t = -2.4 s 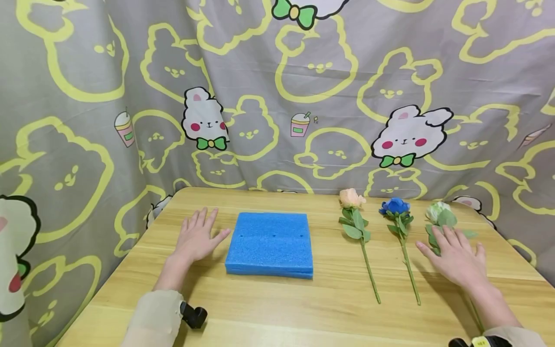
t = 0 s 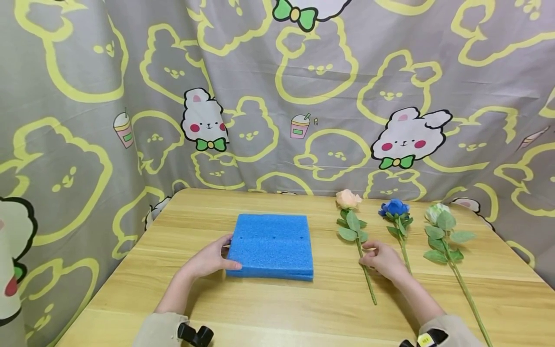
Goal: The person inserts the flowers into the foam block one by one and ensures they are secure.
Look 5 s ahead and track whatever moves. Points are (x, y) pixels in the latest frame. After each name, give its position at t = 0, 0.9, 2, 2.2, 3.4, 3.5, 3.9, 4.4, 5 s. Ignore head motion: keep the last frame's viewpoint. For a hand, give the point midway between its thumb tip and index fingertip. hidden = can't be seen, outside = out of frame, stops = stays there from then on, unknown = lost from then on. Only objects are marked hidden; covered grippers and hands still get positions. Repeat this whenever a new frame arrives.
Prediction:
peach artificial rose: (357, 239) (353, 237) (344, 215) (343, 211) (335, 181) (331, 178) (306, 177) (273, 176) (253, 176)
right hand: (364, 257) (363, 258) (349, 248) (347, 244) (327, 217) (323, 215) (299, 214) (268, 214) (245, 211)

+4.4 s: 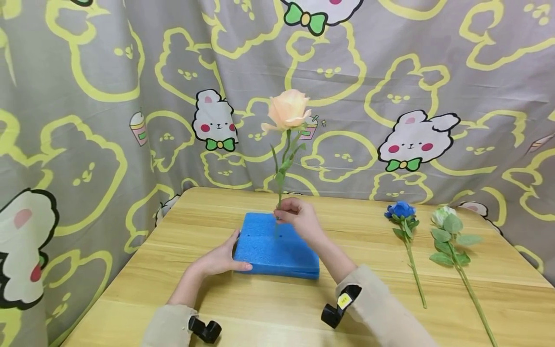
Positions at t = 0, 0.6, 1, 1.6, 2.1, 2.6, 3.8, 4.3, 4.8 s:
peach artificial rose: (282, 175) (262, 175) (256, 179) (255, 181) (248, 186) (248, 189) (246, 193) stops
right hand: (276, 212) (254, 208) (249, 210) (250, 212) (247, 214) (247, 217) (247, 224) (256, 219) (285, 220)

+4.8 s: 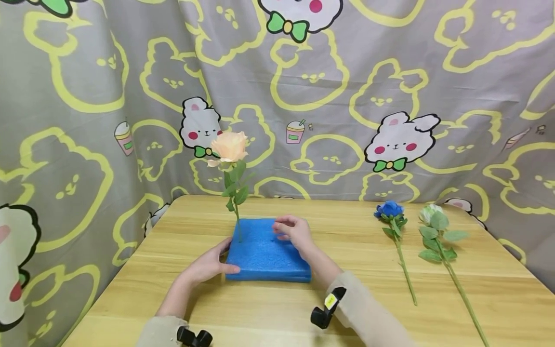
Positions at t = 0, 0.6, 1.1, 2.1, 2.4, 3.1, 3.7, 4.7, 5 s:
blue artificial rose: (398, 246) (398, 246) (398, 246) (398, 246) (397, 246) (395, 246) (386, 237) (359, 212) (351, 205)
right hand: (275, 224) (333, 232) (373, 238) (407, 250) (406, 252) (402, 254) (391, 250) (360, 226) (350, 222)

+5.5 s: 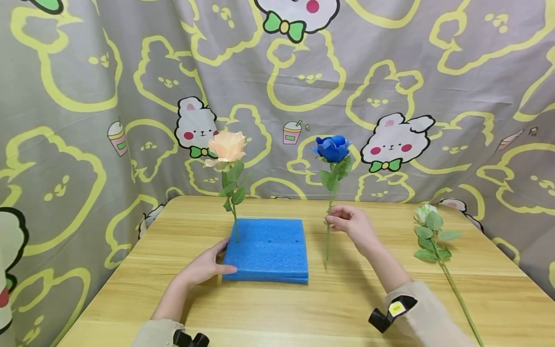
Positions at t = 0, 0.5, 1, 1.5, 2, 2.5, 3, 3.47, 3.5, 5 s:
blue artificial rose: (331, 198) (307, 194) (294, 192) (279, 191) (277, 193) (274, 196) (273, 198) (273, 201) stops
right hand: (328, 217) (305, 213) (289, 211) (274, 208) (271, 209) (270, 214) (269, 215) (269, 218) stops

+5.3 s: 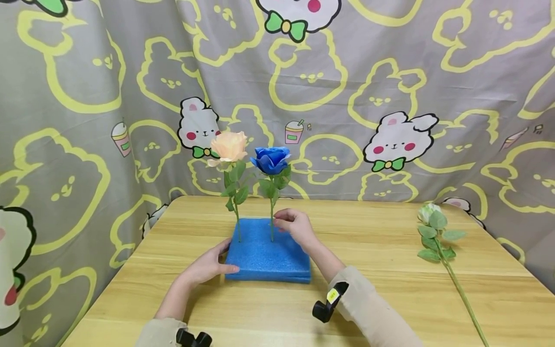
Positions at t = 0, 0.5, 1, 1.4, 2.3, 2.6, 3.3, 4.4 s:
right hand: (274, 221) (288, 219) (322, 227) (361, 233) (437, 244) (460, 253) (468, 269) (455, 274)

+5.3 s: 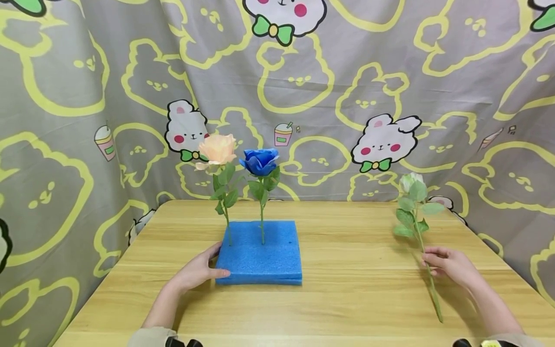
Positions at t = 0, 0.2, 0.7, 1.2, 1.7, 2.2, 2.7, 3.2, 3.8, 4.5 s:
pale green artificial rose: (420, 239) (416, 234) (405, 218) (389, 204) (367, 196) (348, 189) (335, 179) (314, 175) (300, 177) (299, 180)
right hand: (425, 257) (419, 253) (406, 241) (388, 228) (365, 223) (343, 220) (328, 211) (307, 205) (294, 208) (294, 210)

